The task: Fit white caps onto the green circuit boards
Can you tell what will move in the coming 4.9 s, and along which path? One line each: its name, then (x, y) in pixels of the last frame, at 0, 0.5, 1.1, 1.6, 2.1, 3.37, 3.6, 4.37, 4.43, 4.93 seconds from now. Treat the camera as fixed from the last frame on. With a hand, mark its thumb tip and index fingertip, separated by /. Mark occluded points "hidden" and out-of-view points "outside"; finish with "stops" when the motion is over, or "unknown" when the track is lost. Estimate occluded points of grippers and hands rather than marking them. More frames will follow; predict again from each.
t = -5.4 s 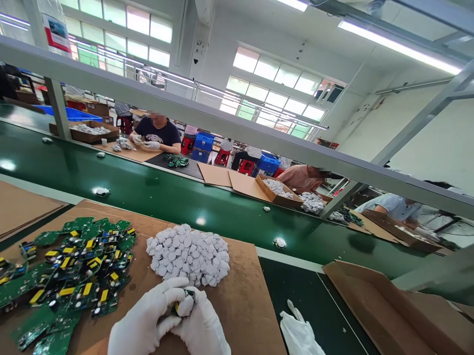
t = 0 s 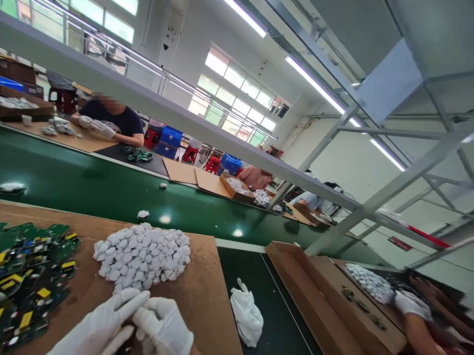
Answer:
green circuit board: hidden (118, 344) (118, 344) (119, 342) (117, 338) (114, 326) (114, 326) (130, 307) stops
white plastic cap: (163, 281) (136, 293) (127, 313) (148, 298) (138, 306) (130, 311) (128, 312) hidden hidden hidden
right hand: (153, 295)/(146, 301) (149, 282)/(139, 278) (133, 299)/(120, 294) (156, 276)/(151, 274) (148, 283)/(144, 279) (112, 323)/(119, 311) (131, 324)/(120, 315) (134, 298)/(123, 296) (136, 292)/(125, 290) (137, 296)/(125, 296)

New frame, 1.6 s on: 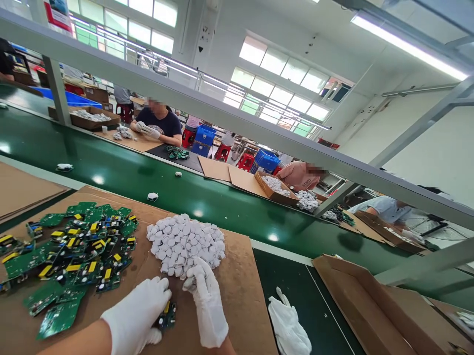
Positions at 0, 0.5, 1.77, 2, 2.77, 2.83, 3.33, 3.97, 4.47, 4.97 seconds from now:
green circuit board: (166, 315) (165, 311) (163, 300) (162, 299) (175, 287) (176, 284) (175, 286) (175, 291) (175, 290) (171, 293)
white plastic cap: (188, 283) (181, 287) (173, 290) (172, 291) hidden hidden hidden hidden (179, 289) (174, 291)
left hand: (157, 327)/(164, 304) (148, 320)/(167, 302) (161, 306)/(164, 296) (160, 308)/(164, 295) (167, 301)/(185, 270) (166, 297)/(186, 267) (167, 301)/(185, 268) (169, 298)/(190, 278) (170, 301)/(189, 281) (173, 307)/(181, 283)
right hand: (195, 264)/(190, 262) (188, 269)/(185, 265) (160, 296)/(166, 287) (175, 302)/(166, 291) (179, 280)/(169, 275) (180, 275)/(170, 271) (180, 279)/(171, 276) (176, 278)/(172, 275) (171, 286)/(168, 287) unknown

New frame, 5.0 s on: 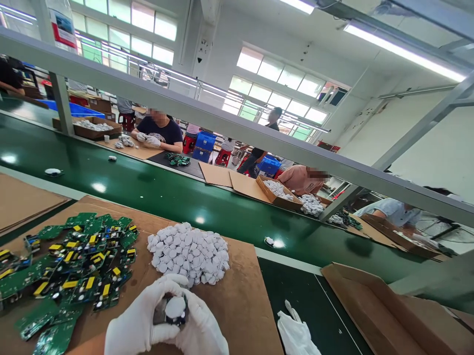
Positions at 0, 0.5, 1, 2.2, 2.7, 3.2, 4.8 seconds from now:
green circuit board: (172, 312) (181, 314) (182, 309) (176, 304) (174, 309) (178, 300) (173, 306)
white plastic cap: (176, 308) (179, 304) (184, 299) (182, 304) (180, 310) hidden (179, 306)
left hand: (174, 327)/(182, 299) (173, 307)/(189, 291) (175, 310)/(185, 292) (178, 311)/(187, 283) (173, 319)/(190, 297) (182, 297)/(193, 290) (172, 317)/(186, 290)

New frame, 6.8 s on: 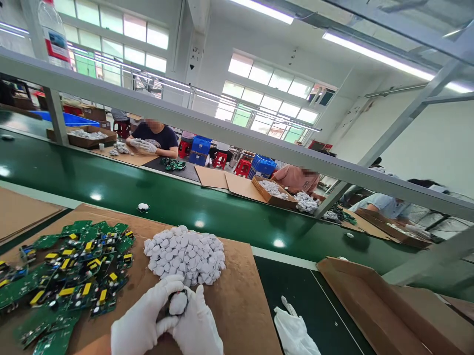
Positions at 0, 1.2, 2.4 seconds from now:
green circuit board: (176, 304) hidden (83, 200)
white plastic cap: (178, 303) hidden (82, 196)
right hand: (183, 284)/(176, 277) (198, 276)/(196, 272) (181, 268)/(185, 257)

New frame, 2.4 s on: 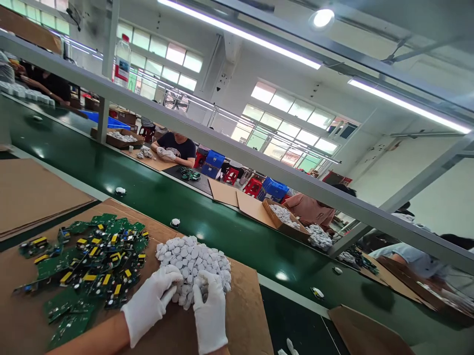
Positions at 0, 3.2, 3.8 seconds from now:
left hand: (175, 285)/(184, 287) (146, 314)/(158, 299) (151, 349)/(168, 301)
right hand: (190, 278)/(194, 268) (279, 316)/(261, 323) (187, 303)/(182, 301)

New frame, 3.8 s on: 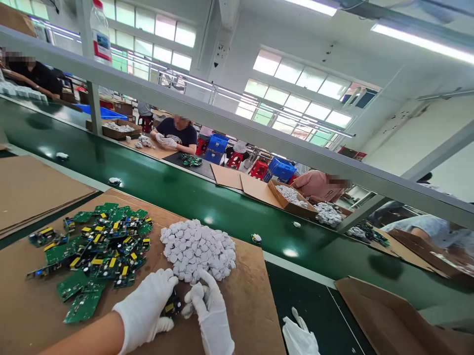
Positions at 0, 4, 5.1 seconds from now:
green circuit board: (172, 306) (186, 282) (185, 291)
left hand: (162, 321)/(176, 280) (177, 294)/(192, 269) (181, 290)/(200, 278)
right hand: (193, 282)/(189, 279) (192, 277)/(187, 269) (198, 271)/(190, 270)

